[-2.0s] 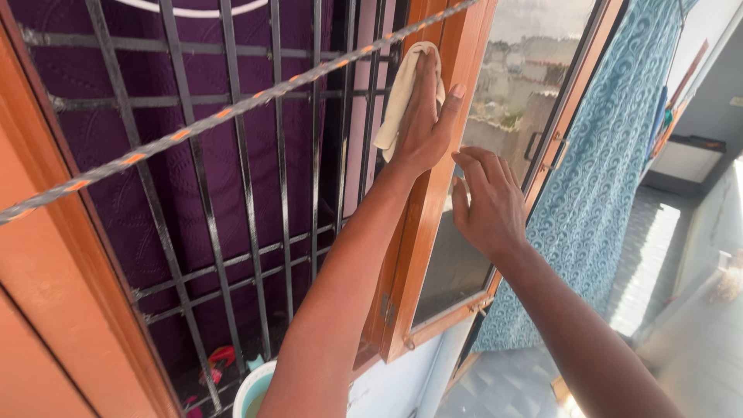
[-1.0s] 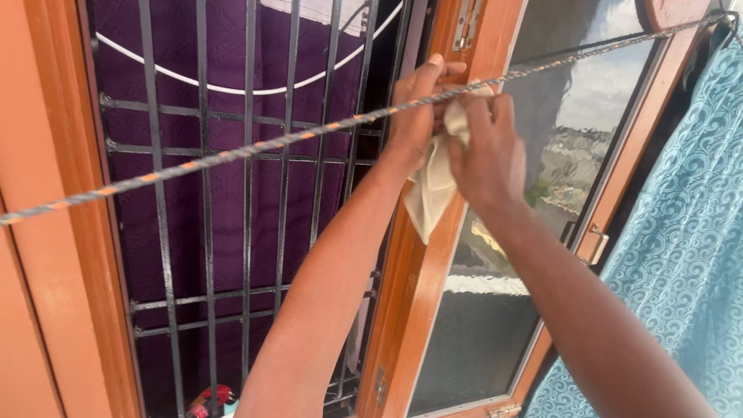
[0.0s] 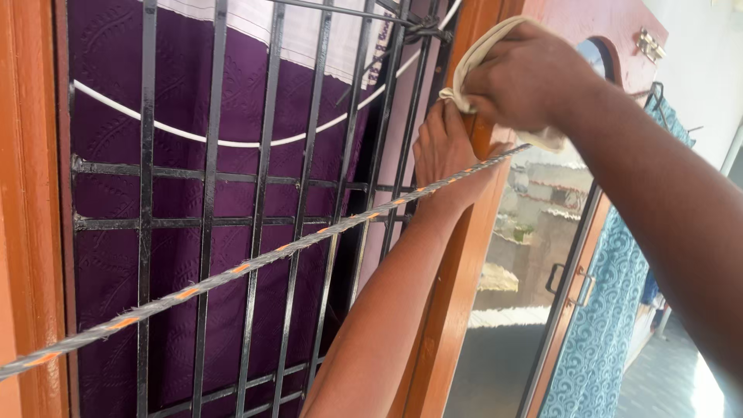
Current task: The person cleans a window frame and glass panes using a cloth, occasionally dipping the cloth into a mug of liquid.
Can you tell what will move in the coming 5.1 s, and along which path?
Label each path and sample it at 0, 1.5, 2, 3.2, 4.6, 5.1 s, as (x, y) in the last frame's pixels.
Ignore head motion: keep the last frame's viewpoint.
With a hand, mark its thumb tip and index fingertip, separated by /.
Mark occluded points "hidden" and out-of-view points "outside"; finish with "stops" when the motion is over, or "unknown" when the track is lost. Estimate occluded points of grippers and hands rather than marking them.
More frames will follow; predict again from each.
beige cloth: (493, 52) (543, 11) (553, 56) (724, 108) (565, 240) (596, 248)
wooden window shutter with glass pane: (534, 250) (534, 250) (534, 250) (534, 250) (448, 172) (462, 175)
gray and orange clothesline rope: (290, 247) (290, 247) (290, 247) (427, 86) hidden outside
left hand: (514, 149)/(446, 92) (524, 171)/(490, 85) (522, 169)/(491, 91) (493, 113)/(505, 81) unknown
right hand: (475, 101)/(475, 88) (502, 64)/(506, 32) (534, 42)/outside (654, 84)/(669, 73) (578, 147)/(563, 157) (592, 149)/(564, 179)

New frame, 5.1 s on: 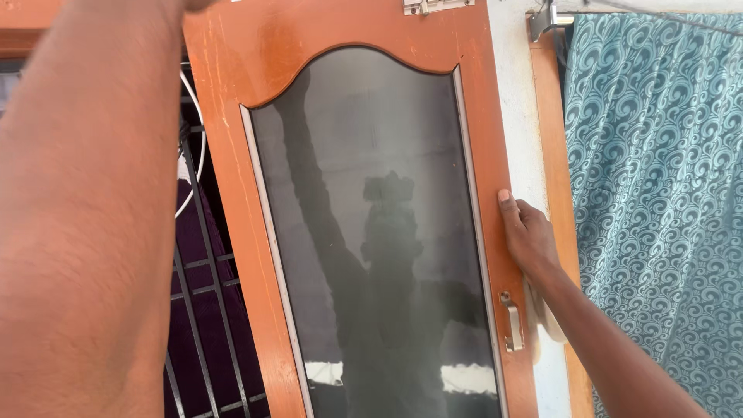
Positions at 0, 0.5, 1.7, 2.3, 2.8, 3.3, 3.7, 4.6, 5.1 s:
beige cloth: (543, 308) (572, 349) (518, 274) (499, 302) (472, 314) (451, 346) outside (396, 381) (361, 27)
wooden window shutter with glass pane: (377, 238) (389, 233) (356, 249) (377, 265) (365, 261) (290, 261) (195, 329) outside (187, 339)
gray and orange clothesline rope: (662, 20) (42, 73) outside outside outside outside hidden hidden hidden
left hand: (240, 24)/(228, 6) (234, 13)/(225, 11) (168, 31)/(148, 40) unknown
right hand: (505, 192)/(501, 226) (525, 205)/(533, 241) (474, 264)/(501, 277) (418, 304)/(459, 275) (400, 320)/(435, 303) (360, 397)/(436, 353) outside (441, 325)/(383, 305) unknown

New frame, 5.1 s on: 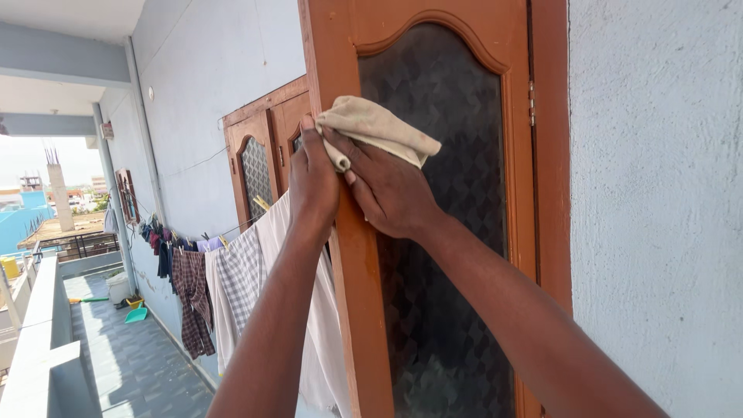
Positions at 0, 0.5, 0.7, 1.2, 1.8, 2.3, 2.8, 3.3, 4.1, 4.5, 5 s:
beige cloth: (377, 130) outside outside (492, 10) (510, 18) (510, 42) (515, 81) (519, 131) outside outside (328, 26)
wooden window shutter with glass pane: (435, 221) (440, 184) (440, 181) (424, 176) (424, 176) (424, 181) (423, 190) (422, 197) (426, 183) (441, 171) (440, 185)
left hand: (306, 118)/(345, 141) (330, 39)/(317, 87) (326, 44)/(311, 92) (316, 57)/(301, 102) (312, 59)/(302, 107) (310, 63)/(296, 105) (305, 66)/(297, 110) (303, 71)/(295, 113) (298, 84)/(296, 116) (303, 83)/(310, 124) (300, 84)/(306, 110)
right hand: (352, 166)/(326, 121) outside outside (463, 11)/outside (493, 13)/outside (493, 45)/(502, 18) (490, 98)/(515, 59) (499, 148)/(505, 111) outside outside (300, 50)/(261, 1)

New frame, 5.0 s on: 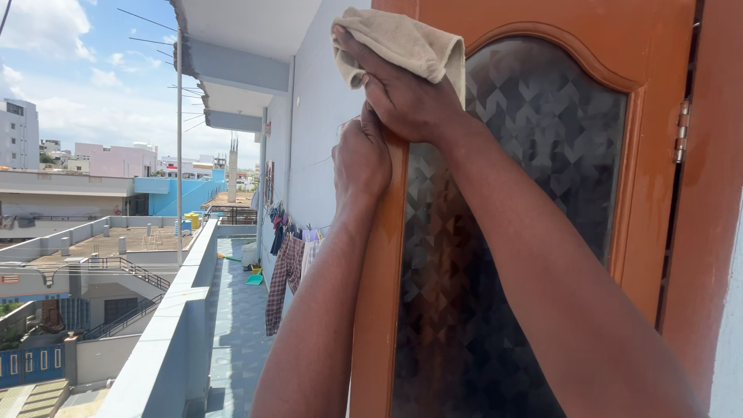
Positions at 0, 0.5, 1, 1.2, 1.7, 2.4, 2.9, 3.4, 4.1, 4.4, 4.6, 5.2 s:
beige cloth: (401, 49) (452, 52) (413, 86) (440, 76) (484, 47) (639, 44) (653, 33) (542, 14) (471, 61) (558, 91) (573, 106) (571, 125)
wooden window shutter with glass pane: (505, 226) (496, 236) (506, 241) (500, 243) (500, 240) (499, 219) (499, 214) (503, 220) (495, 225) (494, 230) (496, 231) (495, 238)
left hand: (369, 102)/(378, 128) (366, 104)/(375, 138) (384, 112)/(382, 137) (378, 113)/(384, 136) (379, 111)/(382, 147) (372, 106)/(372, 150) (376, 108)/(374, 150) (375, 107)/(372, 145) (371, 115)/(371, 151) (373, 115)/(370, 149) (374, 118)/(371, 151) (373, 128)/(369, 170)
right hand: (371, 71)/(340, 27) (401, 59)/(408, 21) (387, 111)/(363, 65) (391, 90)/(392, 46) (440, 64)/(454, 7) (597, 29)/(639, 4) (606, 13)/outside (482, 11)/outside (432, 91)/(432, 47) (524, 111)/(528, 87) (545, 128)/(552, 102) (533, 133)/(553, 119)

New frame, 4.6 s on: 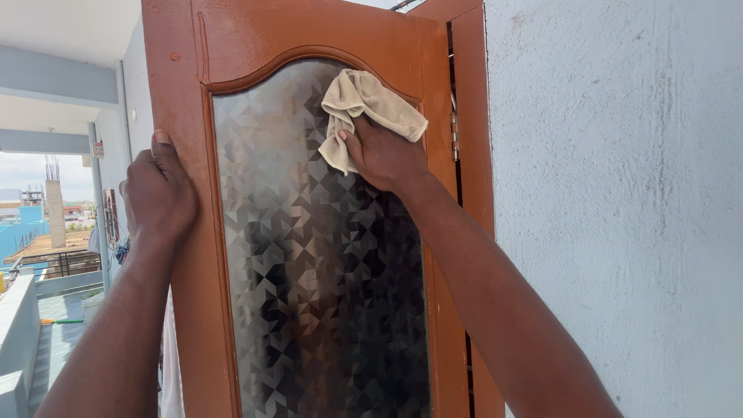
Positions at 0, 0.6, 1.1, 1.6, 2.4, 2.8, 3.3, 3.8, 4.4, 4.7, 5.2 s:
beige cloth: (366, 110) (370, 127) (271, 129) (298, 174) (290, 198) (269, 210) (249, 158) (270, 149) (377, 121) (394, 155) (401, 274)
wooden window shutter with glass pane: (325, 232) (320, 240) (324, 242) (323, 247) (326, 243) (324, 243) (324, 237) (323, 242) (320, 244) (322, 251) (326, 264)
left hand: (160, 132)/(175, 169) (156, 144)/(173, 190) (156, 161)/(172, 195) (156, 161)/(176, 200) (163, 167)/(185, 199) (162, 164)/(176, 187) (163, 170)/(182, 189) (164, 171)/(186, 195) (158, 168)/(182, 196) (164, 168)/(184, 199) (171, 173)/(190, 211)
right hand: (345, 132)/(352, 107) (339, 137)/(357, 122) (230, 153)/(243, 121) (270, 204)/(269, 181) (269, 215)/(251, 190) (263, 239)/(239, 208) (221, 181)/(222, 152) (244, 184)/(247, 151) (344, 137)/(357, 108) (364, 167)/(383, 144) (373, 283)/(392, 256)

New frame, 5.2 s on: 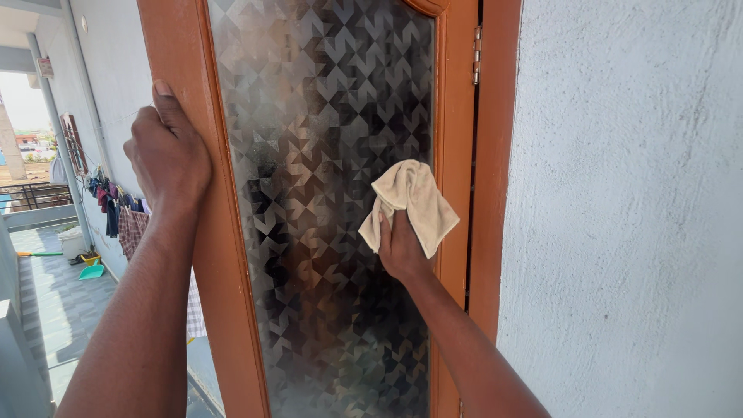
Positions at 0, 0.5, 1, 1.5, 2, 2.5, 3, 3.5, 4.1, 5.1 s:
beige cloth: (409, 203) (368, 111) (282, 199) (366, 237) (444, 93) (452, 30) (452, 54) (458, 119) (472, 2) (489, 137)
wooden window shutter with glass pane: (337, 192) (333, 180) (333, 189) (335, 195) (328, 190) (323, 172) (323, 177) (321, 182) (325, 175) (333, 196)
left hand: (161, 85)/(185, 134) (166, 116)/(189, 164) (167, 120)/(190, 167) (166, 119)/(190, 168) (167, 120)/(186, 169) (165, 126)/(186, 178) (168, 125)/(188, 175) (169, 131)/(194, 182) (166, 134)/(195, 181) (197, 171)/(206, 217)
right hand: (381, 212)/(400, 185) (332, 130)/(356, 101) (250, 230)/(253, 189) (335, 267)/(337, 228) (408, 112)/(424, 88) (414, 41)/(440, 7) (421, 65)/(448, 27) (420, 123)/(449, 86) (428, 18)/outside (439, 152)/(472, 108)

